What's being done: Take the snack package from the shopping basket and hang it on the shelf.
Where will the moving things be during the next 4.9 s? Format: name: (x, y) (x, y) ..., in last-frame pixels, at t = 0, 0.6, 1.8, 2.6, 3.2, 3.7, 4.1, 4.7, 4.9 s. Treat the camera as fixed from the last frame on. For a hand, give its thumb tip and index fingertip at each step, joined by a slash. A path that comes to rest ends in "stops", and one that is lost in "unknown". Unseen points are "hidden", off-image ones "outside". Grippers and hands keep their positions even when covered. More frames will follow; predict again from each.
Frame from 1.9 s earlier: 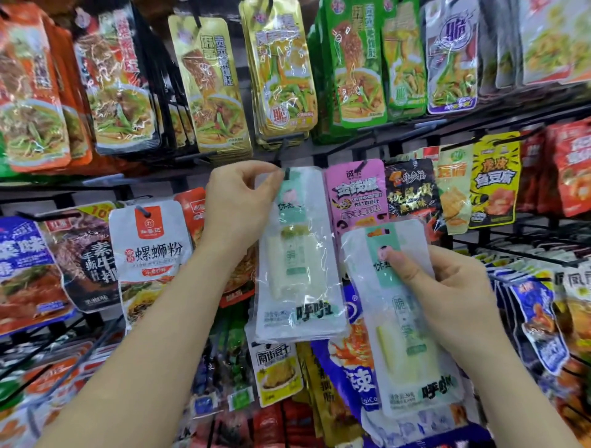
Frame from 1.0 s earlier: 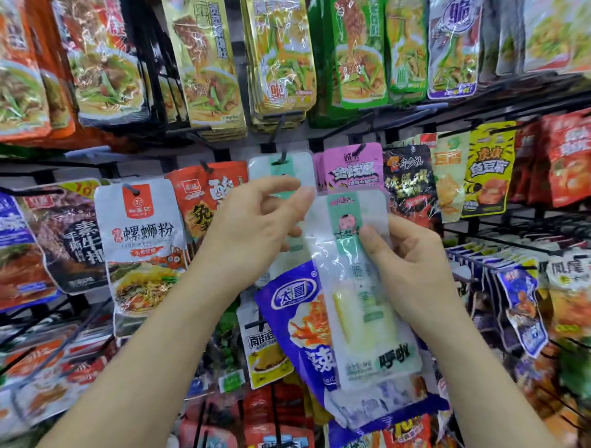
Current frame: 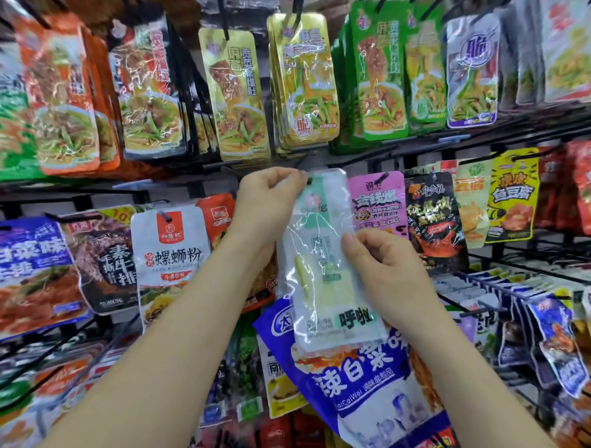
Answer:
pale green bamboo shoot packet: (327, 260) (311, 251) (312, 241) (310, 237) (310, 237) hidden hidden hidden hidden
blue spicy cabbage snack bag: (356, 374) (381, 367) (373, 360) (359, 399) outside outside outside outside outside
left hand: (305, 175)/(310, 179) (300, 233)/(293, 194) (316, 277)/(296, 216) (363, 443)/(347, 407) outside outside outside outside outside
right hand: (342, 233)/(352, 267) (361, 261)/(349, 250) (348, 258)/(340, 246) (417, 277)/(431, 257) outside outside outside outside outside

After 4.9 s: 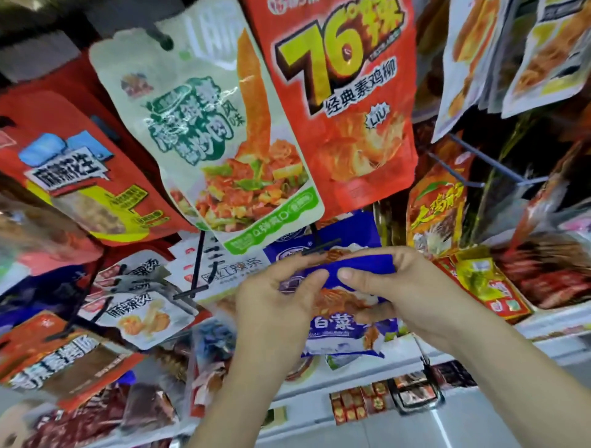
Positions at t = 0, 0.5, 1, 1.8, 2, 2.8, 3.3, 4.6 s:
blue spicy cabbage snack bag: (340, 309) (339, 299) (341, 290) (331, 279) (337, 261) (334, 272) (333, 273) hidden
left hand: (325, 272)/(334, 260) (315, 245)/(323, 242) (310, 238)/(312, 229) (355, 309)/(316, 256) (358, 290)/(315, 237) (341, 327)/(304, 269) (342, 321)/(311, 266) unknown
right hand: (338, 274)/(326, 265) (337, 244)/(332, 238) (335, 237)/(335, 236) (341, 271)/(355, 233) (353, 247)/(361, 220) (361, 270)/(365, 248) (353, 276)/(365, 239) unknown

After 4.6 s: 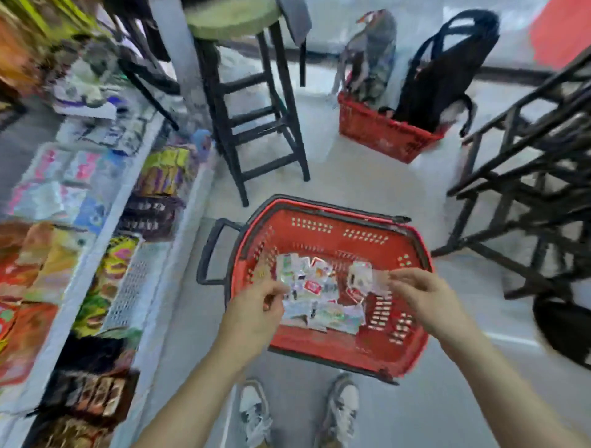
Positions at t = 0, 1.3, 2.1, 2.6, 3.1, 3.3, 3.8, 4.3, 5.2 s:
pale green bamboo shoot packet: (292, 275) (292, 275) (302, 299) (297, 314) (228, 294) (188, 295) hidden hidden hidden
small red and white fish snack packet: hidden (309, 285) (292, 238) (262, 234) (178, 294) (146, 300) hidden hidden hidden
small red and white fish snack packet: hidden hidden (310, 259) (311, 249) (250, 242) (220, 236) hidden hidden hidden
left hand: (279, 297)/(292, 289) (296, 300)/(298, 290) (300, 253)/(291, 245) (266, 228)/(268, 231) (178, 275)/(177, 270) (153, 268)/(153, 282) unknown
right hand: (392, 285)/(385, 279) (314, 302)/(314, 270) (314, 255)/(307, 248) (302, 264)/(301, 253) (232, 258)/(227, 245) (198, 254)/(195, 239) unknown

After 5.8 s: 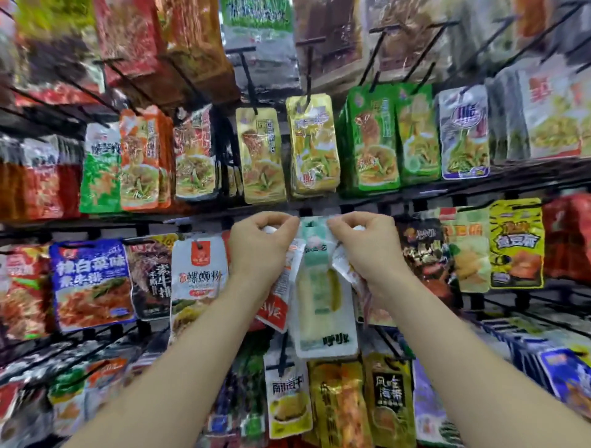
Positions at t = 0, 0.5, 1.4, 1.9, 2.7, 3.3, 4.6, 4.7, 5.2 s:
pale green bamboo shoot packet: (321, 288) (317, 286) (314, 277) stops
small red and white fish snack packet: (282, 286) (281, 286) (285, 317) (280, 364) (341, 309) (338, 323) outside outside (97, 437)
small red and white fish snack packet: (358, 282) (348, 280) (360, 339) (319, 393) (349, 365) (294, 364) outside outside outside
left hand: (295, 215)/(294, 222) (292, 223)/(291, 231) (284, 244)/(287, 244) (293, 341)/(289, 312) outside/(336, 414) (317, 386)/(280, 373) outside (67, 419)/(68, 441) (118, 381)/(122, 380)
right hand: (329, 214)/(332, 232) (324, 221)/(324, 237) (304, 277)/(308, 301) (290, 310)/(271, 340) (361, 296)/(348, 294) (339, 345)/(335, 325) outside outside (106, 435)/outside

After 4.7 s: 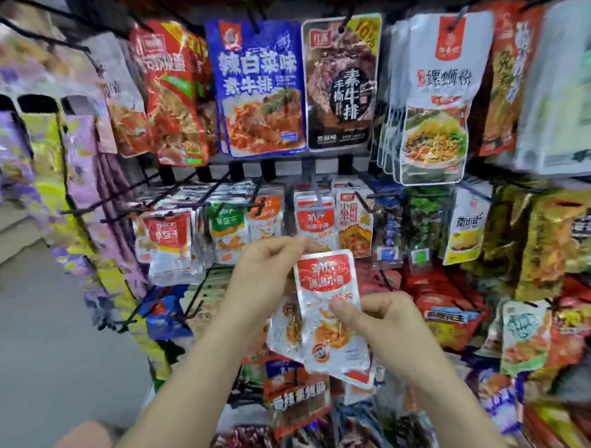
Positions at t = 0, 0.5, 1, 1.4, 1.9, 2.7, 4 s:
small red and white fish snack packet: (331, 311) (321, 257) (325, 252) (323, 241) (318, 232) (318, 232) hidden
small red and white fish snack packet: (300, 340) (322, 303) (329, 296) (389, 281) (370, 287) (324, 275) (320, 234)
left hand: (311, 237)/(325, 256) (313, 211)/(313, 210) (306, 213)/(316, 205) (301, 216)/(307, 201) (316, 247)/(321, 233) (323, 235)/(328, 236) (328, 241)/(292, 195)
right hand: (328, 299)/(380, 331) (328, 256)/(363, 286) (338, 276)/(340, 288) (397, 292)/(406, 264) (388, 287)/(408, 234) (332, 242)/(320, 243) (326, 230)/(341, 204)

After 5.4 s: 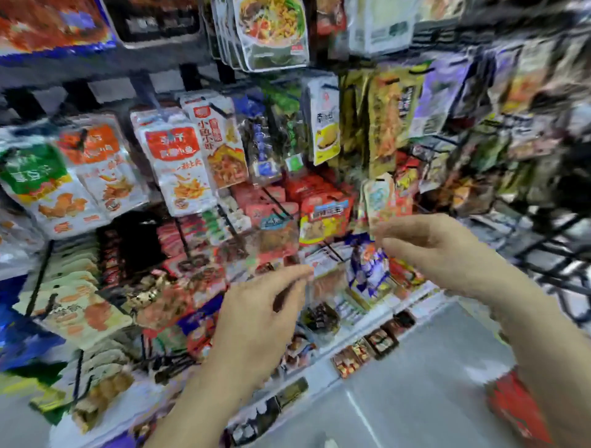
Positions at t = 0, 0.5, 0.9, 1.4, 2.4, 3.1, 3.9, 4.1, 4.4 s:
left hand: (303, 281)/(316, 268) outside outside outside outside outside (587, 386)/(582, 386) outside outside
right hand: (378, 242)/(366, 238) outside outside outside outside outside outside outside outside

